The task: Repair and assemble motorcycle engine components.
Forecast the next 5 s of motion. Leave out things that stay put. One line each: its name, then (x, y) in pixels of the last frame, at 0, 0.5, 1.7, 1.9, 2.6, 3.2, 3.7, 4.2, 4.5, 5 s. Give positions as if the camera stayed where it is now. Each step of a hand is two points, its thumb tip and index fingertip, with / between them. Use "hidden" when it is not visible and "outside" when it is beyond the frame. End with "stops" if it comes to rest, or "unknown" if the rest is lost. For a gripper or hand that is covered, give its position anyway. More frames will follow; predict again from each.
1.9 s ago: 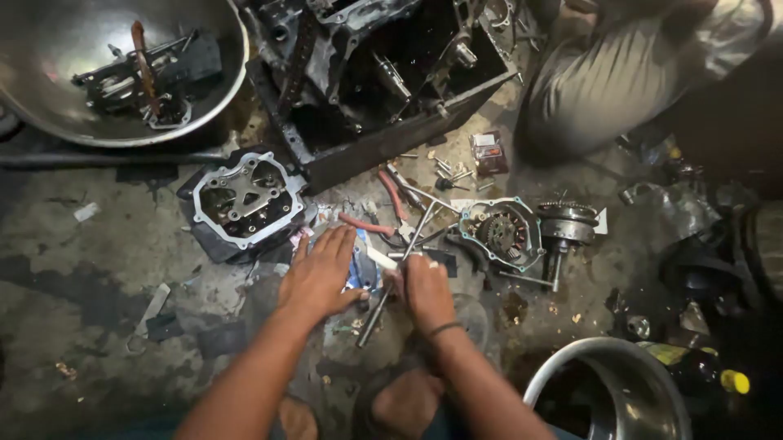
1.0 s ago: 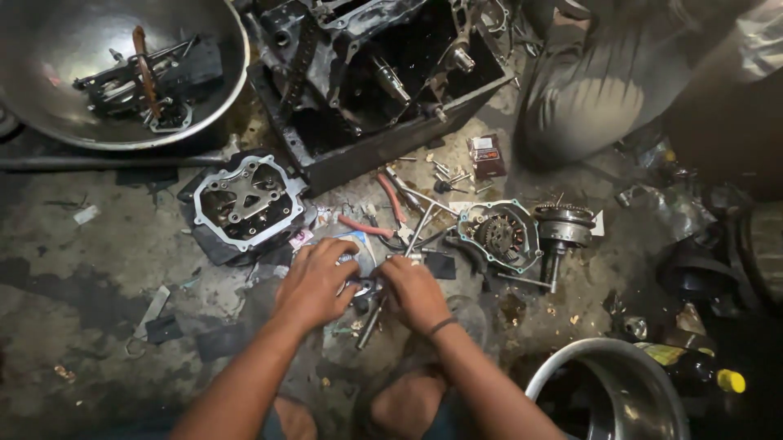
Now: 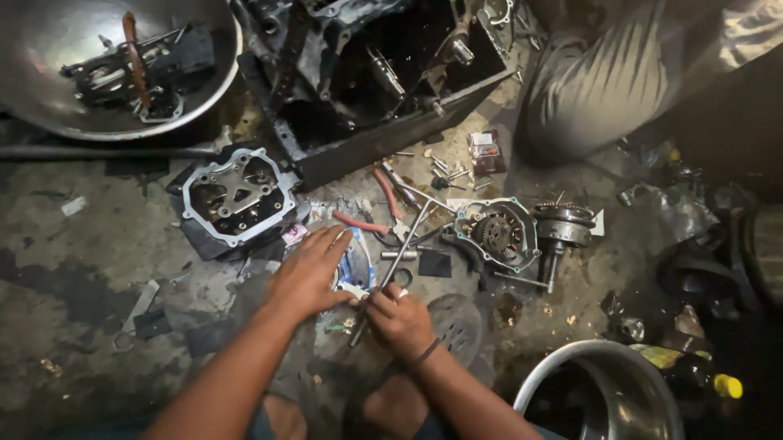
flat metal scraper blade: (366, 299) (365, 290) (370, 289) (366, 294) (369, 284) (370, 299) stops
right hand: (373, 314)/(367, 305) (380, 305)/(370, 295) (378, 299)/(374, 291) (377, 304)/(370, 295) (385, 293)/(373, 282) (387, 312)/(372, 297) (378, 314)/(371, 299) (385, 308)/(371, 295) (387, 309)/(369, 294) (385, 308)/(374, 298)

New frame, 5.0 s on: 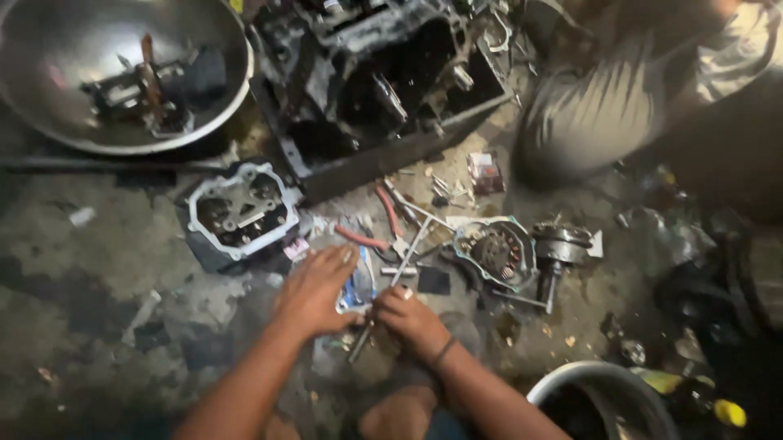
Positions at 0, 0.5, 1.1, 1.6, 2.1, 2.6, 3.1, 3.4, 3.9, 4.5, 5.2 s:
flat metal scraper blade: (369, 314) (369, 313) (368, 317) (368, 311) (366, 310) (366, 295) (364, 313) (362, 307) (367, 291) (428, 258) (422, 268)
small metal engine part with blue-white gasket card: (343, 281) (342, 283) (344, 283) (344, 279) (341, 281) (342, 280) (343, 282) (341, 282) (344, 285) (345, 278) (341, 302)
left hand: (355, 320)/(358, 248) (356, 316)/(356, 255) (355, 319)/(358, 251) (354, 315)/(355, 252) (353, 316)/(354, 251) (353, 311)/(355, 251) (350, 316)/(362, 256) (351, 315)/(362, 256) (352, 326)/(360, 252) (360, 310)/(349, 294) (359, 252)/(359, 235)
right hand: (384, 326)/(373, 315) (383, 328)/(369, 314) (372, 331)/(368, 318) (378, 324)/(369, 312) (377, 323)/(367, 310) (380, 308)/(366, 296) (378, 327)/(366, 312) (378, 322)/(365, 308) (382, 306)/(376, 298) (437, 255)/(431, 253) (450, 252)/(435, 251)

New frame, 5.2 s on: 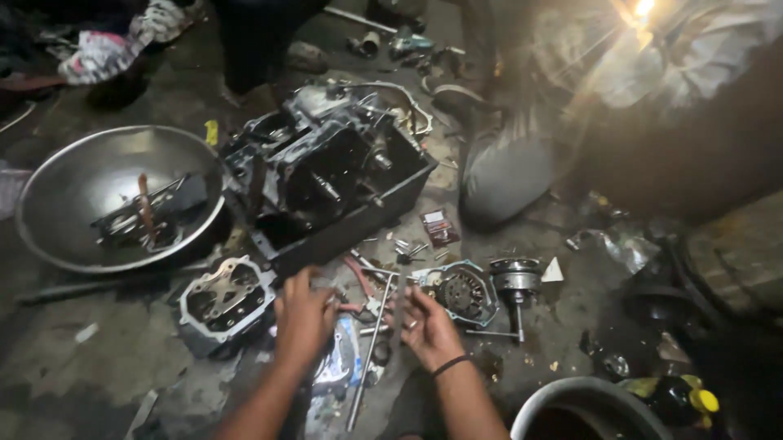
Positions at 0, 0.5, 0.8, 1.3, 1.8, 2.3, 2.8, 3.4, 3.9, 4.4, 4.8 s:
flat metal scraper blade: (399, 310) (365, 311) (368, 315) (397, 328) (370, 355) (352, 347) (345, 340) (346, 347) (350, 349) (348, 354) (348, 363)
small metal engine part with blue-white gasket card: (330, 356) (323, 342) (321, 341) (329, 358) (329, 358) (322, 340) (318, 336) (318, 336) (321, 339) (320, 342) (321, 347)
left hand: (337, 308)/(336, 294) (327, 337)/(311, 310) (336, 351)/(328, 313) (351, 316)/(345, 317) (337, 351)/(343, 342) (336, 372)/(329, 303) (335, 367)/(339, 342) (332, 369)/(340, 349) (333, 371)/(339, 352) (341, 388)/(344, 354) (344, 393)/(342, 361)
right hand: (419, 290)/(407, 293) (362, 308)/(356, 301) (376, 322)/(374, 315) (402, 336)/(402, 330) (383, 368)/(384, 362) (365, 348)/(363, 347) (356, 345)/(349, 339) (357, 350)/(351, 343) (359, 352)/(352, 345) (358, 356)/(351, 350) (361, 362)/(352, 356)

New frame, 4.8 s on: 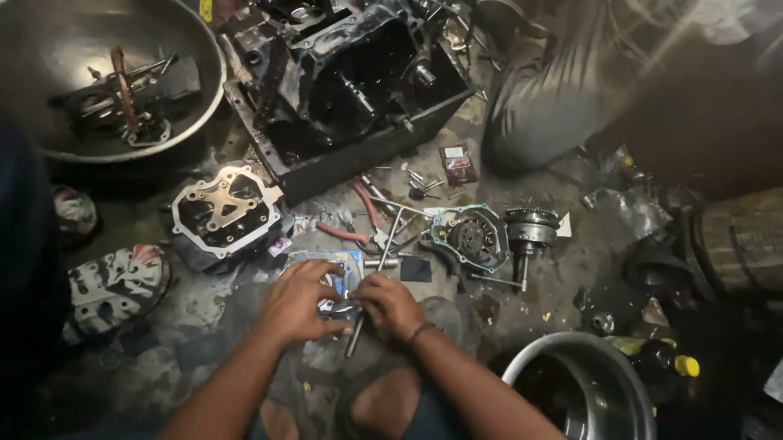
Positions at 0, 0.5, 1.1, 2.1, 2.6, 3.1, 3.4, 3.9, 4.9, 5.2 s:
flat metal scraper blade: (349, 302) (353, 287) (350, 293) (353, 292) (354, 291) (356, 285) (353, 280) (377, 283) (356, 293) (356, 292)
left hand: (344, 333)/(343, 300) (344, 319)/(349, 288) (336, 320)/(344, 293) (335, 317)/(343, 296) (336, 320)/(344, 293) (340, 318)/(345, 291) (359, 302)/(347, 288) (346, 279)/(342, 266) (339, 294)/(340, 288) (339, 294)/(340, 288)
right hand: (362, 302)/(354, 296) (361, 292)/(362, 285) (360, 295)/(359, 287) (360, 291)/(363, 285) (362, 290)/(365, 287) (361, 286)/(363, 282) (356, 280)/(360, 275) (378, 283)/(379, 276) (365, 296)/(361, 290) (365, 296)/(361, 290)

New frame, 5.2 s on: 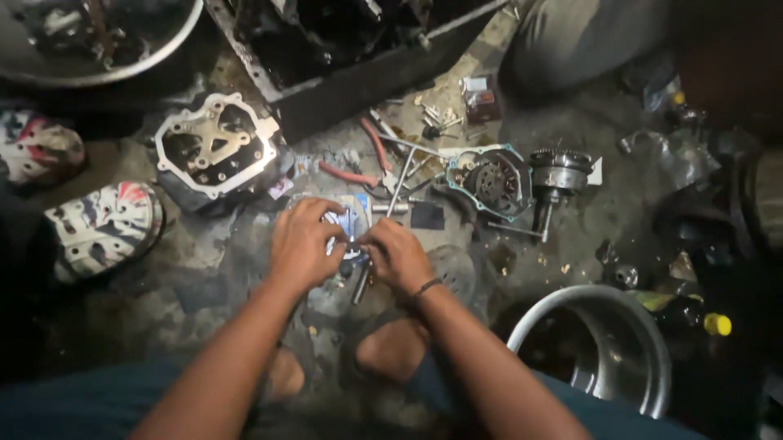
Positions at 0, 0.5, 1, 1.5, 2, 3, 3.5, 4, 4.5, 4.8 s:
left hand: (340, 245)/(341, 239) (342, 249)/(343, 245) (341, 250)/(341, 245) (338, 247)/(339, 242) (337, 248)/(340, 242) (337, 261)/(345, 226) stops
right hand: (368, 249)/(364, 242) (367, 244)/(364, 238) (370, 256)/(366, 250) (365, 251)/(364, 244) (365, 254)/(364, 247) (364, 236)/(365, 229) (363, 232)/(362, 227) (364, 243)/(363, 238) (368, 236)/(366, 230) (364, 244)/(363, 237)

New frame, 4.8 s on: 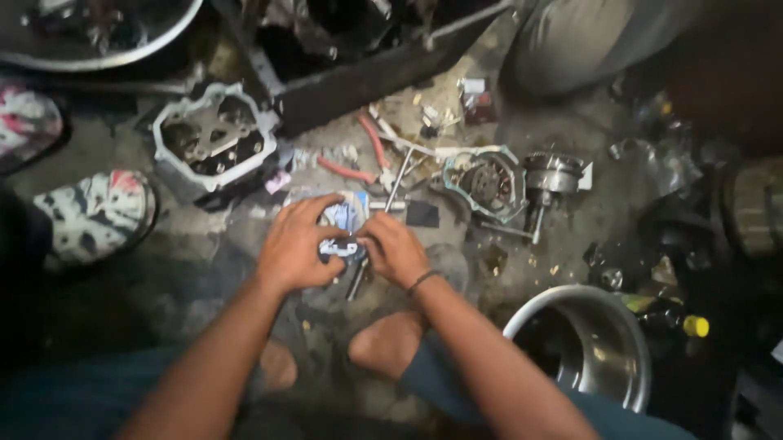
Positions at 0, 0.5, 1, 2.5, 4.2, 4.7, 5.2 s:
flat metal scraper blade: (352, 240) (349, 234) (358, 265) hidden hidden (367, 258) (368, 260)
small metal engine part with blue-white gasket card: (332, 226) (331, 228) (327, 231) hidden (373, 268) (336, 226) (336, 226)
left hand: (334, 260)/(343, 235) (338, 257)/(344, 230) (336, 257)/(343, 204) unknown
right hand: (362, 241)/(362, 234) (362, 236)/(361, 230) (366, 268)/(365, 260) unknown

